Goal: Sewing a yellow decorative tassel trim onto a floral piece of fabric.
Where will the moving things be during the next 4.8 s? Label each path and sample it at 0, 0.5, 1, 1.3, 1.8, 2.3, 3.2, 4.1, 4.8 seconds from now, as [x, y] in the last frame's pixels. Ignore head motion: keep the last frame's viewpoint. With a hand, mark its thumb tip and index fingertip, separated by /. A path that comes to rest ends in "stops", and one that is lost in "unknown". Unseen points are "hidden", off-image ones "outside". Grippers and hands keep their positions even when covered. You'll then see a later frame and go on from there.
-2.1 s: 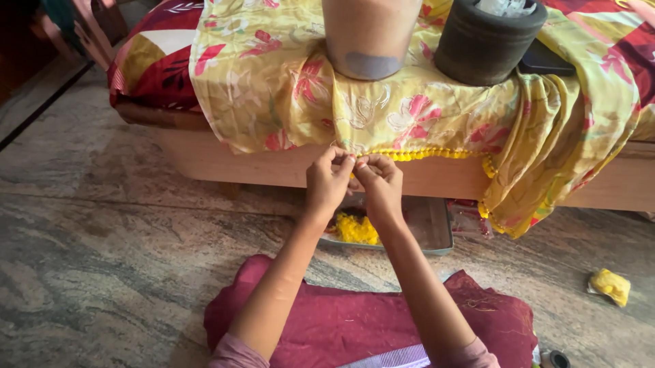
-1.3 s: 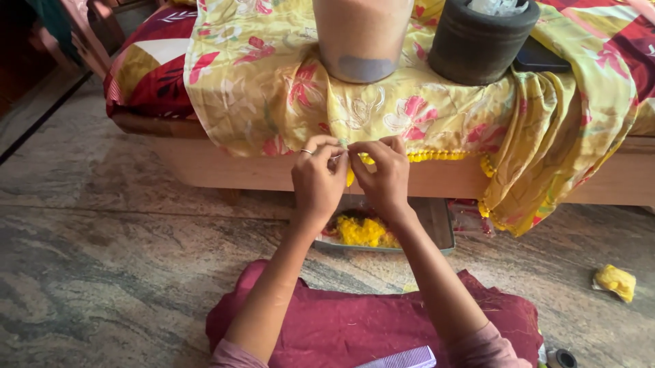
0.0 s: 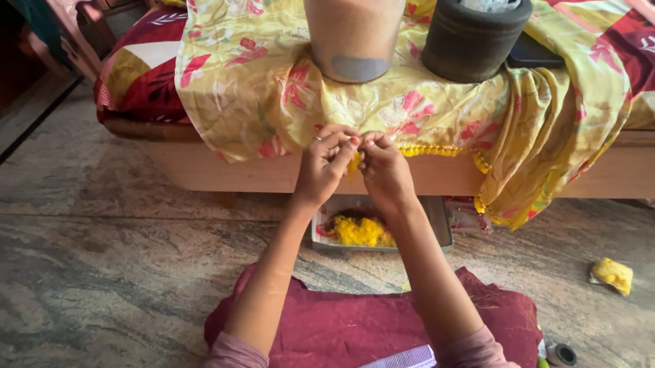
yellow tassel trim: [354, 162] [349, 171] [343, 163] [348, 162] [355, 165] [326, 158] [348, 162] [344, 160] [344, 166]
yellow floral fabric: [387, 101] [381, 100] [381, 95] [386, 95] [385, 99] [362, 115] [380, 93] stops
thin metal hook needle: hidden hidden hidden hidden hidden hidden [368, 174] [356, 166] [354, 166]
left hand: [353, 144]/[356, 151] [351, 162]/[349, 163] [342, 173]/[340, 168] [344, 185]/[344, 183] [347, 163]/[347, 158] [319, 154]/[323, 149] [345, 162]/[339, 157] [344, 163]/[342, 158] [344, 164]/[346, 161]
right hand: [368, 139]/[366, 140] [354, 150]/[356, 148] [357, 162]/[354, 161] [353, 171]/[346, 178] [351, 182]/[346, 183] [446, 278]/[442, 269] [377, 185]/[377, 177] [358, 169]/[363, 172] [356, 168]/[358, 169]

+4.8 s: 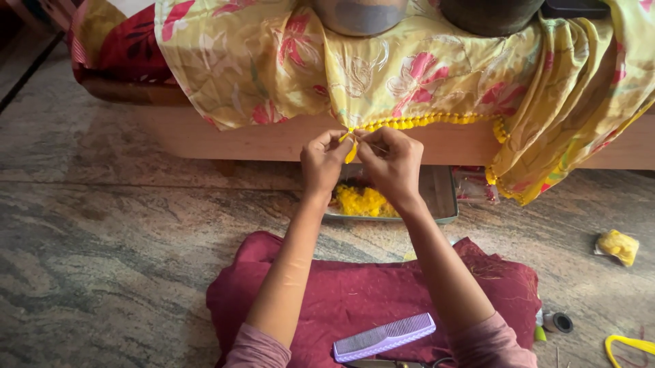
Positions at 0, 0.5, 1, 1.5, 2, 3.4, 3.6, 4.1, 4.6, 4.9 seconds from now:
thin metal hook needle: [361, 139] [363, 139] [360, 139] [361, 140] [357, 138] [374, 142] stops

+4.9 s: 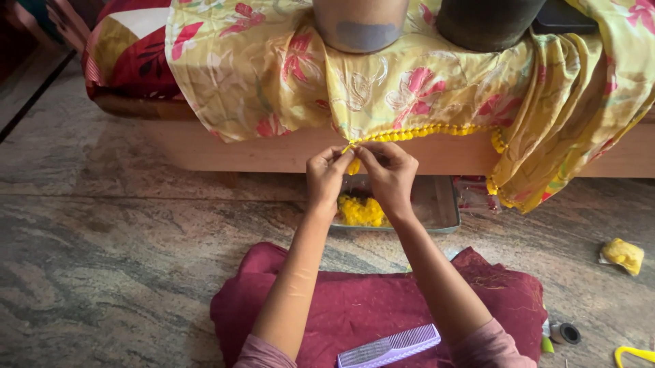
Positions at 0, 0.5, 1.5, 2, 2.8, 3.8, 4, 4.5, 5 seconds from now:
thin metal hook needle: [372, 152] [372, 155] [373, 149] [367, 154] outside hidden hidden hidden hidden
left hand: [350, 149]/[354, 149] [351, 151]/[355, 148] [342, 151]/[348, 147] [342, 153]/[348, 150] [355, 152]/[351, 147] [355, 160]/[353, 155] stops
right hand: [361, 149]/[361, 145] [360, 153]/[358, 147] [362, 147]/[357, 147] [362, 152]/[357, 154] [462, 316]/[463, 309] [356, 155]/[359, 150] [336, 198]/[338, 190] [355, 152]/[361, 149] [362, 151]/[358, 151]

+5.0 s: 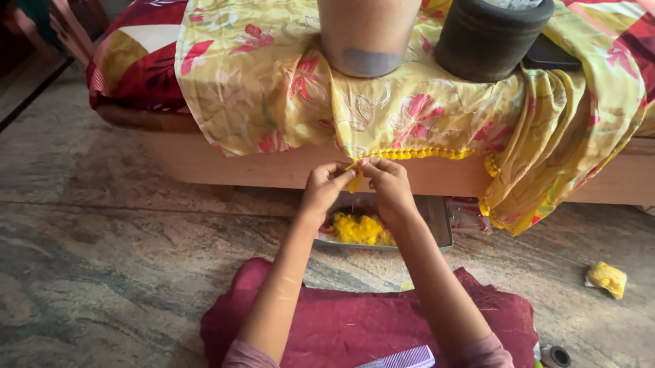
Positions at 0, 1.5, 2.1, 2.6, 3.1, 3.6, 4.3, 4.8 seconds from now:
yellow tassel trim: [355, 172] [353, 170] [368, 159] [369, 164] [371, 158] [354, 156] [362, 158] [360, 154]
left hand: [356, 170]/[356, 171] [338, 164]/[334, 166] [358, 159]/[353, 159] [363, 158]/[361, 155] [353, 153]/[350, 148] [346, 153]/[343, 152] [350, 150]/[346, 151] [356, 154]/[340, 143]
right hand: [362, 164]/[358, 164] [364, 164]/[365, 162] [366, 168]/[367, 167] [368, 160]/[369, 153] [361, 152]/[358, 144] [361, 156]/[358, 153] [378, 147]/[376, 147] [386, 171]/[386, 166]

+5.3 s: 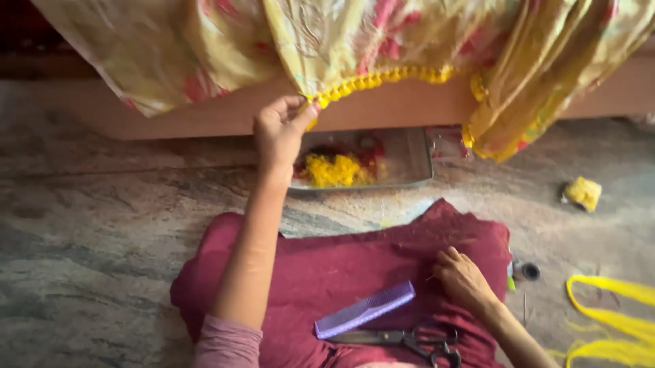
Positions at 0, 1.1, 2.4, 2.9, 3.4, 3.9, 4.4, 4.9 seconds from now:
yellow tassel trim: [319, 103] [316, 115] [314, 120] [314, 122] stops
thin metal hook needle: [525, 307] [325, 113] [324, 112] [333, 114] [342, 117] stops
left hand: [317, 105]/[314, 102] [319, 113]/[317, 106] [316, 114]/[315, 107] [315, 116]/[315, 112] [317, 114]/[316, 109] [318, 123]/[322, 118] [316, 129]/[321, 122] [316, 130]/[321, 122]
right hand: [442, 275]/[432, 269] [329, 117]/[338, 121] [327, 114]/[330, 108] [322, 114]/[322, 108] [327, 117]/[322, 114] [333, 118]/[331, 115] stops

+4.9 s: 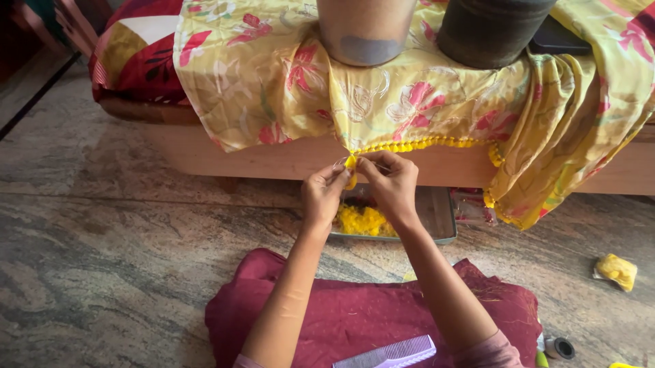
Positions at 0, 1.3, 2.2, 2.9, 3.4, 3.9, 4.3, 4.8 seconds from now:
left hand: [347, 172]/[352, 166] [346, 170]/[345, 164] [346, 170]/[345, 165] [346, 170]/[343, 166] [347, 170]/[347, 165] [350, 158]/[347, 157] stops

